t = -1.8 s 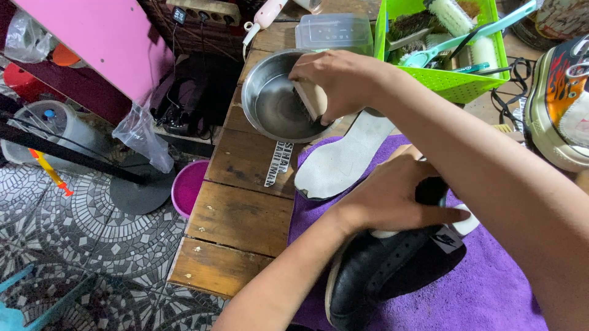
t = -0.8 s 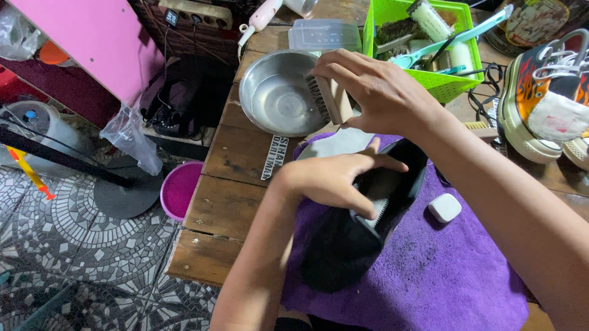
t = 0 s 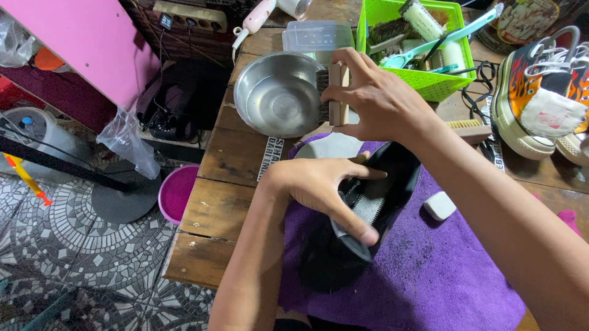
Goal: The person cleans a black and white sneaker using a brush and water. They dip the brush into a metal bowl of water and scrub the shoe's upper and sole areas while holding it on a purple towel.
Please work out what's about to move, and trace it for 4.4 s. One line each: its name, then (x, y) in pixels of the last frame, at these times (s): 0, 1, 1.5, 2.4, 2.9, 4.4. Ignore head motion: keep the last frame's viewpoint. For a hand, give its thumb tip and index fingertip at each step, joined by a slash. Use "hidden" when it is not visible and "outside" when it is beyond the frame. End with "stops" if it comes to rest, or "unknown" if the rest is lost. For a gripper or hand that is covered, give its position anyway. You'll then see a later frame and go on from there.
black and white sneaker: (361, 218) (365, 213) (362, 217) (407, 167) (415, 173) (390, 181)
wooden brush with dark bristles: (334, 94) (327, 105) (327, 93) (499, 175) (439, 260) (481, 202)
left hand: (369, 236)/(380, 173) (370, 213)/(389, 155) (354, 203)/(368, 210) (413, 205)/(397, 167) (399, 186)/(399, 235) (360, 240)/(372, 190)
right hand: (339, 128)/(324, 99) (329, 135)/(319, 93) (331, 117)/(313, 81) (532, 180)/(493, 151) (442, 280)/(406, 225) (481, 231)/(471, 180)

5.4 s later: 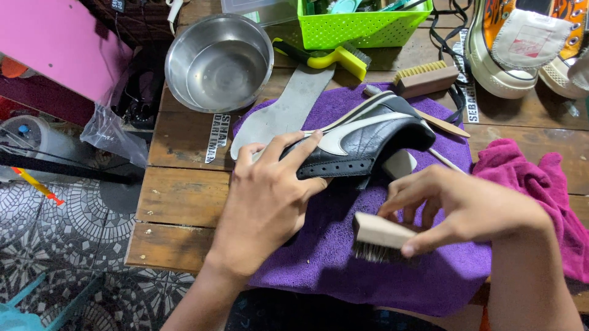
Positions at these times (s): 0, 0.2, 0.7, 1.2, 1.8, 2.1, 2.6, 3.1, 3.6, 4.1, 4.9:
black and white sneaker: (342, 147) (339, 143) (345, 140) (341, 138) (338, 120) (347, 132) (350, 137) (346, 139) (350, 143) (346, 153) (365, 144)
wooden brush with dark bristles: (384, 237) (378, 237) (370, 196) (359, 224) (359, 224) (359, 224) (359, 224) (355, 230) (369, 194) (351, 206) (346, 200)
small white rounded case: (399, 164) (399, 164) (398, 164) (396, 165) (445, 85) (427, 44) (423, 57) stops
left hand: (305, 187)/(322, 194) (310, 178)/(331, 180) (305, 177)/(334, 172) (315, 177)/(330, 177) (307, 172)/(327, 158) (308, 174)/(322, 173) (317, 176)/(324, 182) (310, 168)/(322, 188) (314, 172)/(345, 170) (308, 199)/(329, 200) (355, 183)/(369, 146)
right hand: (400, 258)/(379, 234) (393, 250)/(381, 230) (376, 210)/(368, 186) (397, 188)/(417, 166) (441, 84)/(454, 92) (417, 45)/(439, 46) (415, 193)/(430, 193) (359, 244)/(372, 227) (372, 181)/(375, 185) (331, 191)/(343, 186) (338, 201)/(353, 201)

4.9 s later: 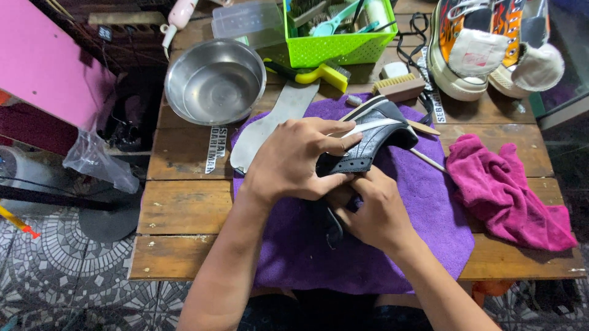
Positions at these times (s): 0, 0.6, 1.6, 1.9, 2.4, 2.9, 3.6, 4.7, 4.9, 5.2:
black and white sneaker: (354, 143) (350, 135) (348, 128) (352, 126) (349, 124) (346, 126) stops
wooden brush with dark bristles: (342, 195) (364, 171) (360, 171) (355, 167) (346, 161) (354, 154) (350, 177) (335, 169) stops
left hand: (349, 177)/(358, 145) (349, 165)/(356, 127) (353, 169)/(356, 164) (350, 166)/(346, 157) (321, 190)/(360, 136) (320, 185)/(345, 155) (317, 198)/(360, 154) (313, 195)/(366, 143) (313, 194)/(360, 147) (312, 193)/(363, 148)
right hand: (334, 199)/(348, 197) (361, 172)/(370, 173) (350, 172)/(360, 170) (356, 178)/(351, 162) (350, 167)/(351, 151) (320, 163)/(349, 140) (345, 204)/(351, 160) (332, 176)/(340, 145) (331, 174)/(340, 150) (335, 171)/(346, 152)

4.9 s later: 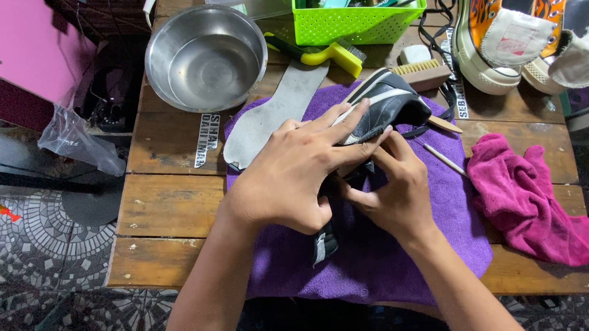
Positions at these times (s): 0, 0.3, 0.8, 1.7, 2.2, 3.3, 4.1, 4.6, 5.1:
wooden brush with dark bristles: (350, 169) (349, 171) (354, 178) (344, 181) (332, 181) (364, 176) (378, 170) (359, 171) (335, 178)
left hand: (319, 200)/(379, 148) (318, 199)/(382, 149) (321, 203)/(378, 161) (317, 206)/(384, 154) (318, 204)/(383, 156) (320, 204)/(386, 156) (325, 207)/(387, 152) (323, 207)/(393, 143) (320, 204)/(393, 133)
right hand: (340, 175)/(353, 147) (343, 171)/(359, 150) (351, 197)/(362, 169) (342, 184)/(358, 162) (327, 191)/(348, 153) (356, 194)/(378, 170) (364, 188)/(384, 149) (350, 178)/(374, 160) (332, 193)/(342, 150)

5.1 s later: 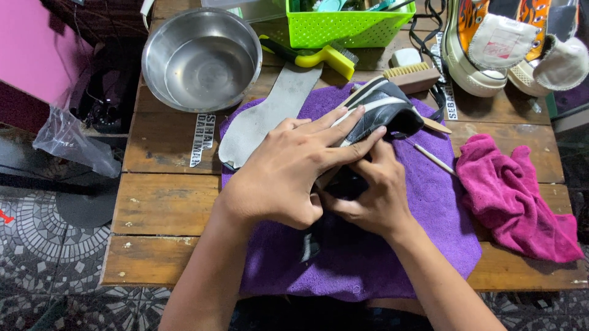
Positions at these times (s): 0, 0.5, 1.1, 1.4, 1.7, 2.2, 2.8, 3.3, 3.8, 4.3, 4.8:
wooden brush with dark bristles: (328, 177) (345, 173) (358, 166) (364, 172) (367, 171) (366, 161) (350, 166) (344, 168) (338, 170) (344, 170) (354, 166)
right hand: (325, 191)/(335, 149) (342, 168)/(355, 142) (355, 179)/(364, 157) (357, 190)/(363, 155) (365, 189)/(373, 149) (361, 178)/(364, 141) (343, 163)/(358, 136) (335, 174)/(344, 150) (339, 169)/(355, 143) (341, 167)/(355, 144) (348, 179)/(362, 147)

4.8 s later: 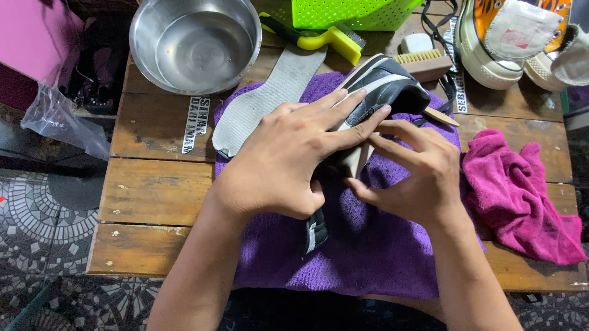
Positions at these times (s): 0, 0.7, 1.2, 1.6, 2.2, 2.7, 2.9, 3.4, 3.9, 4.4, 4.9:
wooden brush with dark bristles: (356, 159) (358, 163) (374, 150) (354, 161) (347, 164) (325, 177) (330, 172) (369, 158) (366, 152) (347, 161) (343, 156)
left hand: (313, 189)/(390, 113) (316, 194)/(391, 126) (317, 196)/(393, 128) (315, 196)/(391, 128) (314, 192)/(393, 127) (320, 193)/(397, 129) (315, 192)/(386, 136) (314, 195)/(393, 129) (313, 194)/(396, 125) (312, 196)/(391, 125) (312, 189)/(392, 117)
right hand: (348, 172)/(366, 139) (351, 171)/(364, 149) (366, 154)/(377, 137) (353, 159)/(371, 149) (346, 154)/(370, 130) (330, 169)/(342, 141) (334, 184)/(337, 157) (357, 170)/(374, 142) (359, 148)/(377, 121) (344, 155)/(366, 145) (343, 154)/(362, 139)

